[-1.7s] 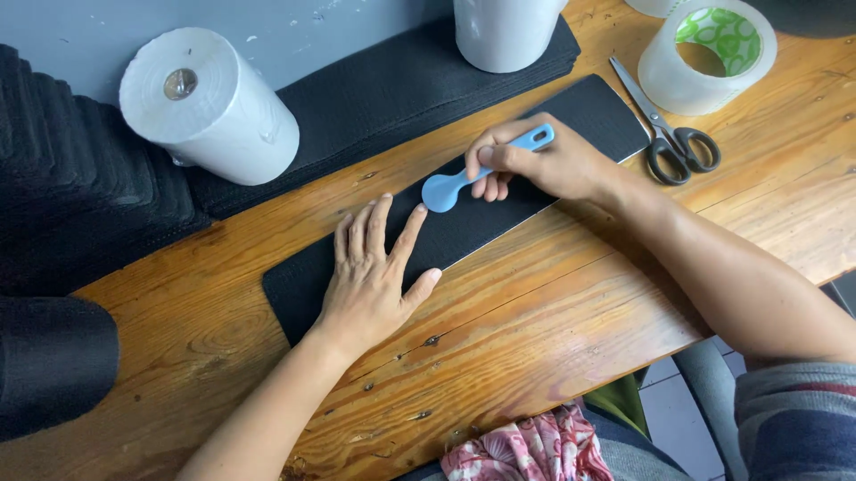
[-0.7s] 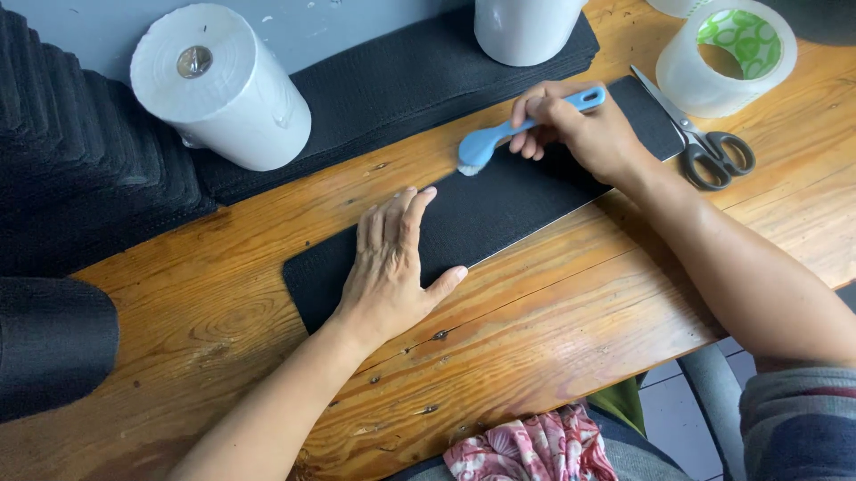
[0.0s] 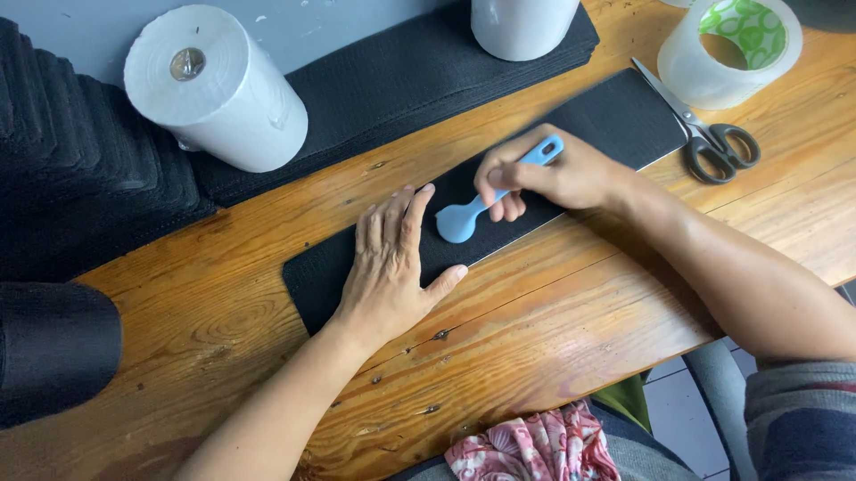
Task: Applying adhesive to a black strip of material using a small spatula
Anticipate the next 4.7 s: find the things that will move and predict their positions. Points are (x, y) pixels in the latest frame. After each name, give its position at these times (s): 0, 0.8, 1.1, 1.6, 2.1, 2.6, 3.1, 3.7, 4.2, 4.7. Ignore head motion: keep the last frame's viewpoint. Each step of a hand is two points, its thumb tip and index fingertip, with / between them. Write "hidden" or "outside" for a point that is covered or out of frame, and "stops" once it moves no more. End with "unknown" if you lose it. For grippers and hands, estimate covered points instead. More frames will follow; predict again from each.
light blue brush: (492, 194) (511, 211) (537, 129) (482, 159) (485, 156) (487, 155) (419, 192) (443, 167) (444, 175) (445, 178)
left hand: (465, 266)/(428, 190) (466, 267)/(429, 189) (465, 267)/(428, 188) (460, 269)/(426, 183) (444, 281)/(423, 197) (393, 309)/(375, 236) (393, 308)/(372, 239) (394, 308)/(344, 219) stops
right hand: (494, 181)/(491, 207) (514, 200)/(512, 227) (542, 108)/(530, 131) (481, 148)/(469, 164) (489, 137)/(475, 156) (493, 134)/(479, 154) (419, 174)/(410, 193) (444, 147)/(436, 167) (445, 156)/(434, 175) (446, 156)/(438, 177)

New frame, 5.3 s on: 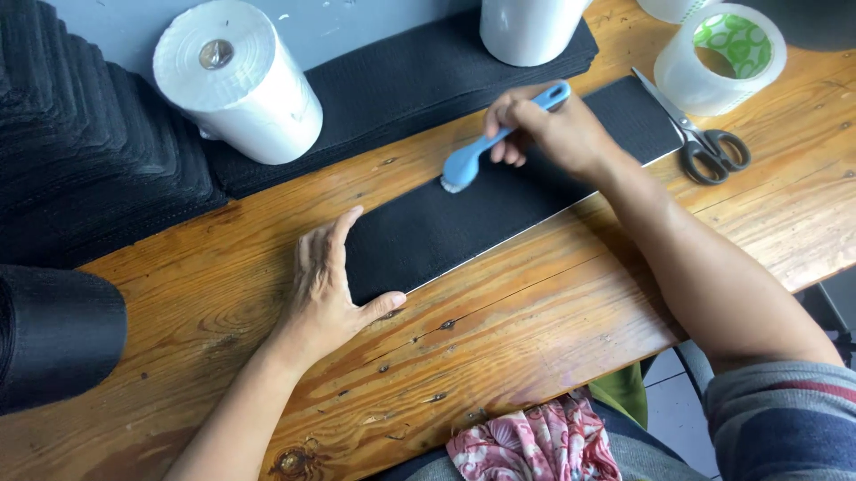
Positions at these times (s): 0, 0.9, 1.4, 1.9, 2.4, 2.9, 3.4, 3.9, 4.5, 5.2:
light blue brush: (498, 136) (481, 192) (512, 187) (478, 181) (447, 169) (430, 174) (425, 193) (401, 203) stops
left hand: (404, 297)/(356, 211) (403, 299)/(376, 226) (402, 300)/(380, 228) (404, 299)/(379, 225) (404, 298)/(364, 212) (405, 298)/(354, 207) (402, 298)/(354, 206) (401, 297)/(352, 208) (406, 302)/(353, 205) (323, 274)/(280, 205)
right hand: (501, 113)/(489, 136) (483, 177)/(479, 196) (504, 171)/(504, 194) (474, 160)/(467, 184) (447, 148)/(434, 167) (432, 154)/(418, 171) (422, 177)/(412, 194) (393, 186)/(386, 208) stops

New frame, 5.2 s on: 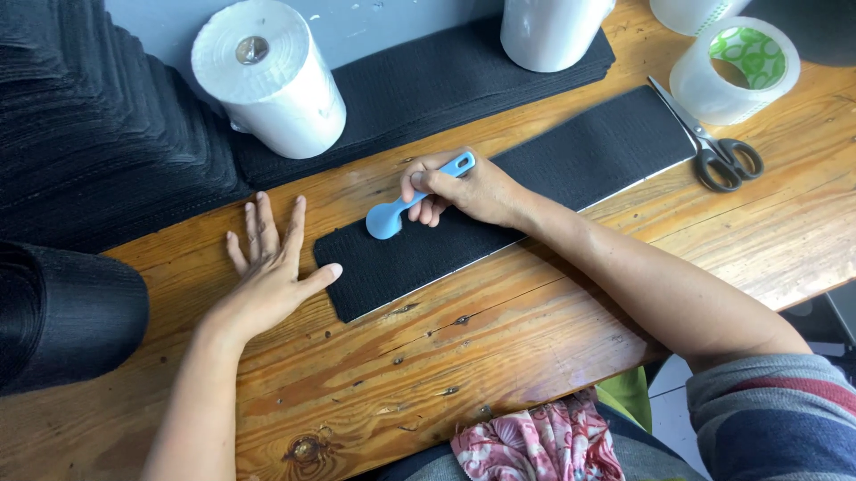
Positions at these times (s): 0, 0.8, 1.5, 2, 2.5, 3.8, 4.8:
light blue brush: (415, 196) (358, 216) (404, 199) (425, 197) (390, 233) (546, 152) (480, 150)
black fabric strip: (504, 200) (504, 200) (504, 200) (504, 200) (504, 200) (495, 188) (490, 189)
white printed backing card: hidden hidden hidden hidden hidden (527, 225) (502, 232)
left hand: (338, 267)/(299, 198) (339, 262)/(300, 199) (337, 263)/(333, 215) (340, 265)/(342, 227) (355, 308)/(336, 232) (357, 299)/(344, 229) (340, 267)/(300, 215)
right hand: (411, 180)/(402, 201) (349, 200)/(343, 219) (394, 185)/(386, 204) (418, 179)/(412, 202) (379, 220)/(374, 240) (549, 130)/(536, 149) (480, 216)/(482, 186)

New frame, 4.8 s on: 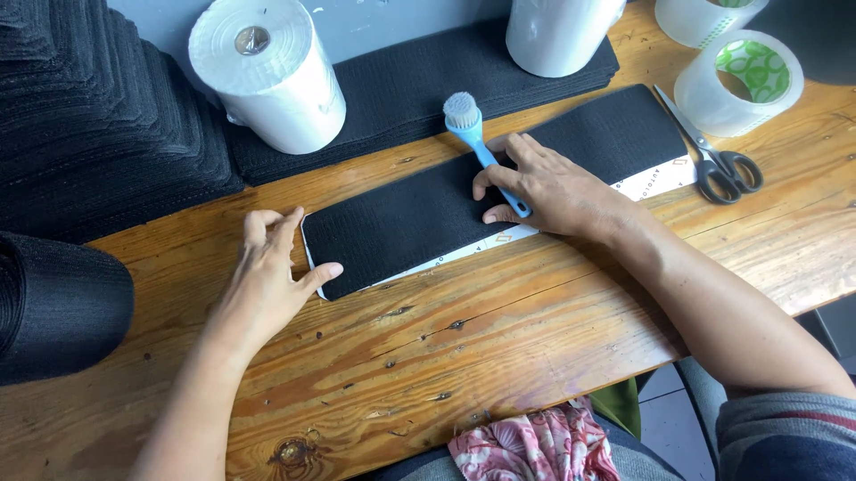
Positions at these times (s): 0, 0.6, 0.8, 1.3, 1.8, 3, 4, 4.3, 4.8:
light blue brush: (483, 152) (489, 150) (487, 157) (490, 177) (486, 171) (483, 169) (579, 144) (572, 133) (572, 130)
black fabric strip: (492, 192) (489, 197) (494, 211) (500, 228) (496, 217) (492, 216) (464, 206) stops
white printed backing card: (502, 237) (500, 242) (504, 256) (507, 277) (495, 266) (495, 264) (473, 252) (432, 249) (459, 151)
left hand: (337, 266)/(297, 212) (319, 251)/(300, 202) (315, 248)/(305, 205) (319, 257)/(311, 206) (320, 250)/(314, 215) (318, 241)/(311, 216) (272, 215)/(263, 191) (253, 208)/(257, 187) (261, 211)/(259, 196)
right hand: (480, 219)/(483, 189) (480, 226)/(491, 189) (480, 241)/(491, 199) (496, 291)/(495, 219) (495, 288)/(488, 206) (495, 268)/(499, 195) (566, 165)/(594, 157) (568, 156)/(591, 139) (567, 160)/(591, 135)

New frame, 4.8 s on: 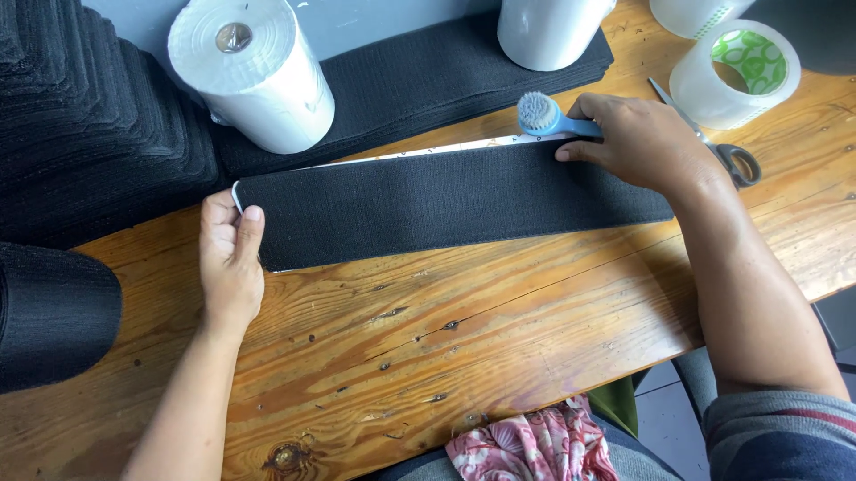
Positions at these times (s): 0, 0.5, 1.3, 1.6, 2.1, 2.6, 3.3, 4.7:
light blue brush: (567, 124) (569, 117) (568, 115) (490, 136) (488, 169) (490, 167) (445, 199) (377, 229)
black fabric strip: (457, 199) (460, 195) (473, 197) (476, 195) (477, 196) (480, 200) (485, 193) (476, 174)
white printed backing card: (452, 147) (452, 142) (465, 146) (435, 156) (461, 150) (468, 154) (483, 148) (536, 194)
left hand: (250, 212)/(248, 197) (261, 211)/(256, 198) (283, 221)/(284, 215) stops
right hand: (562, 154)/(586, 129) (556, 142)/(584, 127) (560, 140)/(580, 113) (517, 149)/(511, 137) (500, 256)/(482, 143) (500, 247)/(482, 144) (454, 204)/(438, 193) (381, 236)/(381, 229)

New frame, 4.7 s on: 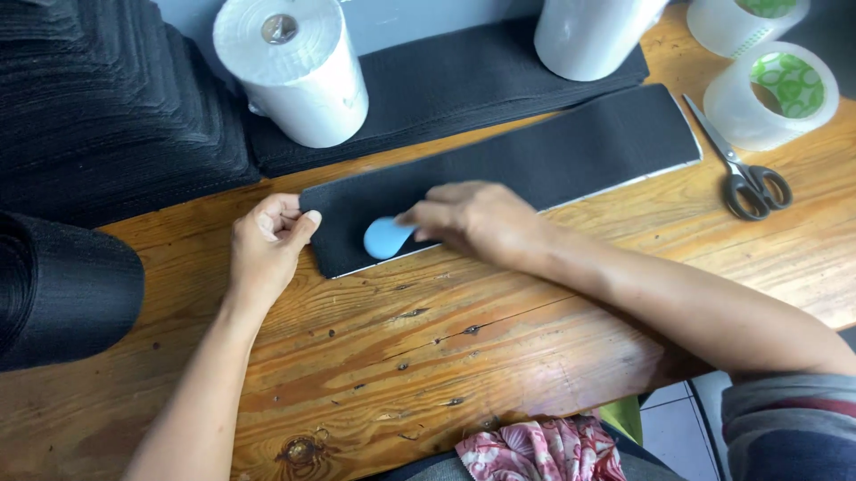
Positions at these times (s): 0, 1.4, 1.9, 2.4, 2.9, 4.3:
light blue brush: (405, 230) (341, 198) (348, 235) (361, 193) (358, 206) (501, 160)
black fabric strip: (503, 180) (511, 186) (510, 187) (510, 189) (508, 187) (466, 222)
white printed backing card: (562, 204) (569, 218) (563, 222) (510, 145) (501, 142) (434, 171)
left hand: (314, 219)/(312, 207) (317, 220)/(313, 215) (315, 219)/(314, 210) (315, 220)/(315, 212) (313, 221)/(313, 216) (277, 203)/(269, 194)
right hand: (409, 237)/(409, 230) (347, 210)/(341, 195) (360, 237)/(360, 236) (367, 197)/(365, 189) (366, 213)/(363, 203) (502, 167)/(499, 154)

